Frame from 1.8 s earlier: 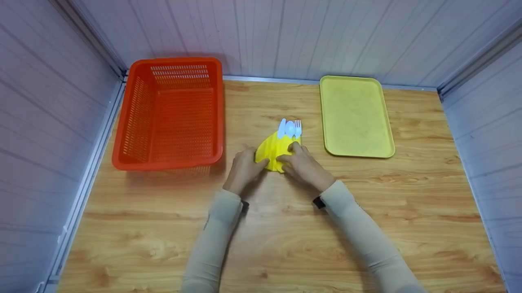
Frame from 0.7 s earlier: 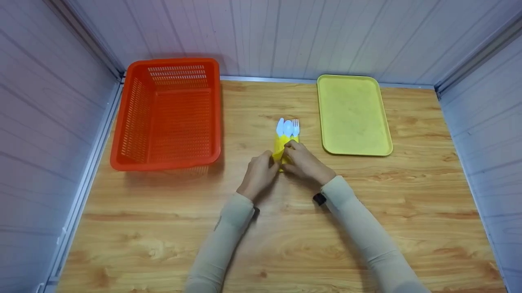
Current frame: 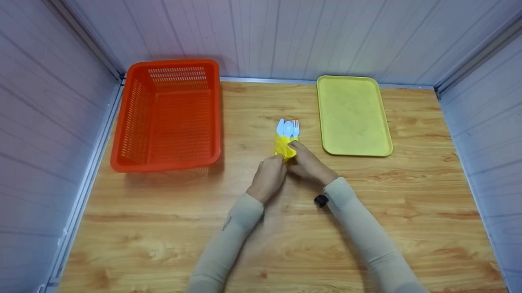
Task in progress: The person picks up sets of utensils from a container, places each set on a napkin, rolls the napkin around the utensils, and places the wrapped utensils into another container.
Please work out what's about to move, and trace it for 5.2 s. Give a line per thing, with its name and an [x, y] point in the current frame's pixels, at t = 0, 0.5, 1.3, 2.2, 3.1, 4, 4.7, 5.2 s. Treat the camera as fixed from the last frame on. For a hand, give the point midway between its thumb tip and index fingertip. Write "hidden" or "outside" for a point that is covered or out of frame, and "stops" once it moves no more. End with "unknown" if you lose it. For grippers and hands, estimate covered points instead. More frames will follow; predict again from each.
yellow napkin bundle with white plastic cutlery: [286, 146] [286, 145] [288, 146] [288, 147] [290, 148] [291, 151] [293, 155] [294, 158]
left hand: [281, 162] [283, 166] [281, 162] [278, 156] [288, 158] [289, 160] [292, 165] [293, 169]
right hand: [279, 155] [281, 157] [295, 160] [296, 162] [297, 164] [298, 167] [301, 174] [303, 179]

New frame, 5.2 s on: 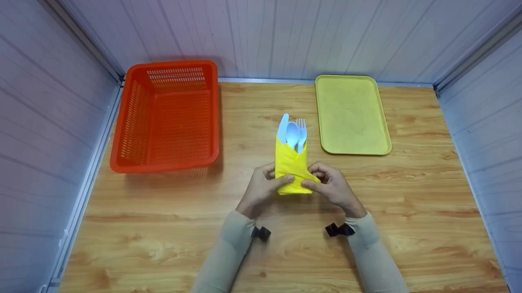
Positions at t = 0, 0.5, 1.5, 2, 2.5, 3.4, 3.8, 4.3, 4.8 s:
yellow napkin bundle with white plastic cutlery: [292, 157] [292, 158] [288, 153] [287, 150] [292, 153] [290, 153] [290, 154] [251, 126] [197, 90]
left hand: [291, 169] [292, 171] [287, 166] [287, 163] [289, 164] [290, 165] [289, 165] [251, 144] [198, 104]
right hand: [302, 179] [302, 181] [301, 173] [294, 169] [294, 173] [296, 173] stops

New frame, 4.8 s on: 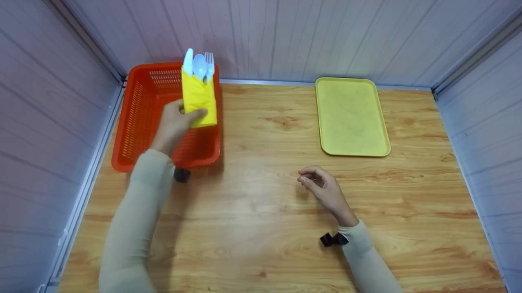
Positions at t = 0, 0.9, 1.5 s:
yellow napkin bundle with white plastic cutlery: [199, 90] [201, 110] [202, 115]
left hand: [200, 104] [196, 116] [197, 121]

